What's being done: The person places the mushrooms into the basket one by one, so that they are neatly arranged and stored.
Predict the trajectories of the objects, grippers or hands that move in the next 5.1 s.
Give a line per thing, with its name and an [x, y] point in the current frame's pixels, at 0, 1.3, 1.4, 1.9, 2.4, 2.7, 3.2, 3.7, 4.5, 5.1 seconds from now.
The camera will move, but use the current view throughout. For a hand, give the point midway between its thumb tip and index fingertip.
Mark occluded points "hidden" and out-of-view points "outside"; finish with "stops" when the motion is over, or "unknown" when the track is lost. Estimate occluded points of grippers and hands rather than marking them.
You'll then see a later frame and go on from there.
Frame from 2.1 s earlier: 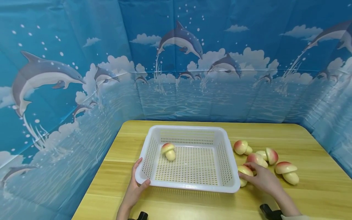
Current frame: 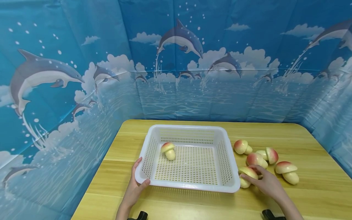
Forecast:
yellow toy mushroom with red-tipped cap: [247, 176] [249, 175] [249, 175] [251, 171] [251, 170] [252, 168] [253, 165] [252, 162] [246, 157] [242, 151]
right hand: [253, 170] [256, 169] [256, 169] [257, 165] [258, 164] [259, 163] [258, 160] [258, 157] [252, 150] [247, 145]

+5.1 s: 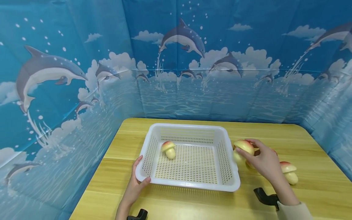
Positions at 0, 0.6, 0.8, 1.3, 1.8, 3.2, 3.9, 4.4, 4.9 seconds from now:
yellow toy mushroom with red-tipped cap: [242, 150] [236, 146] [234, 145] [227, 144] [222, 143] [217, 139] [214, 137] [209, 137] [201, 140]
right hand: [247, 144] [240, 141] [237, 140] [231, 139] [224, 138] [218, 134] [215, 133] [209, 134] [202, 136]

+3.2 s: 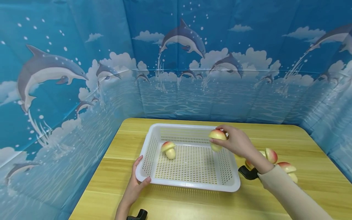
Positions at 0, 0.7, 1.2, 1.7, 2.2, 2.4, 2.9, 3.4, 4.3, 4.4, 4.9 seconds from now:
yellow toy mushroom with red-tipped cap: [217, 139] [214, 137] [209, 138] [201, 140] [197, 141] [195, 142] [194, 144] [193, 146] [191, 150] stops
right hand: [218, 135] [215, 133] [210, 134] [203, 137] [198, 138] [197, 139] [196, 142] [195, 144] [192, 148] stops

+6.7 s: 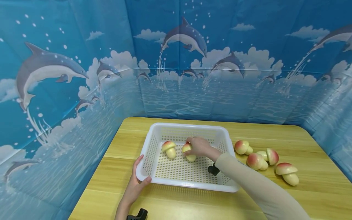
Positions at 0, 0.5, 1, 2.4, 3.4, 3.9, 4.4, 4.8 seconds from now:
right hand: [190, 149] [189, 150] [189, 148] [187, 148] [190, 146] [194, 144] [197, 143] [201, 139]

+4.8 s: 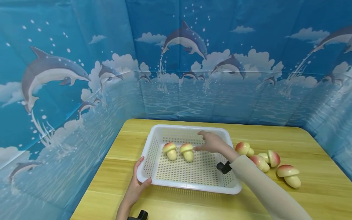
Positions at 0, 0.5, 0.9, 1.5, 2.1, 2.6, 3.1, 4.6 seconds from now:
right hand: [201, 141] [206, 139] [213, 138] [221, 134] [232, 133] [241, 138] [249, 143] [255, 155]

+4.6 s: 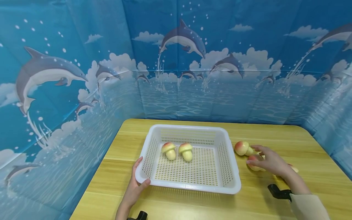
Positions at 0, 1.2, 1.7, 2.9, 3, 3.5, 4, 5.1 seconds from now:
right hand: [254, 154] [254, 162] [254, 163] [255, 165] [256, 164] [256, 165] [256, 165] [254, 161]

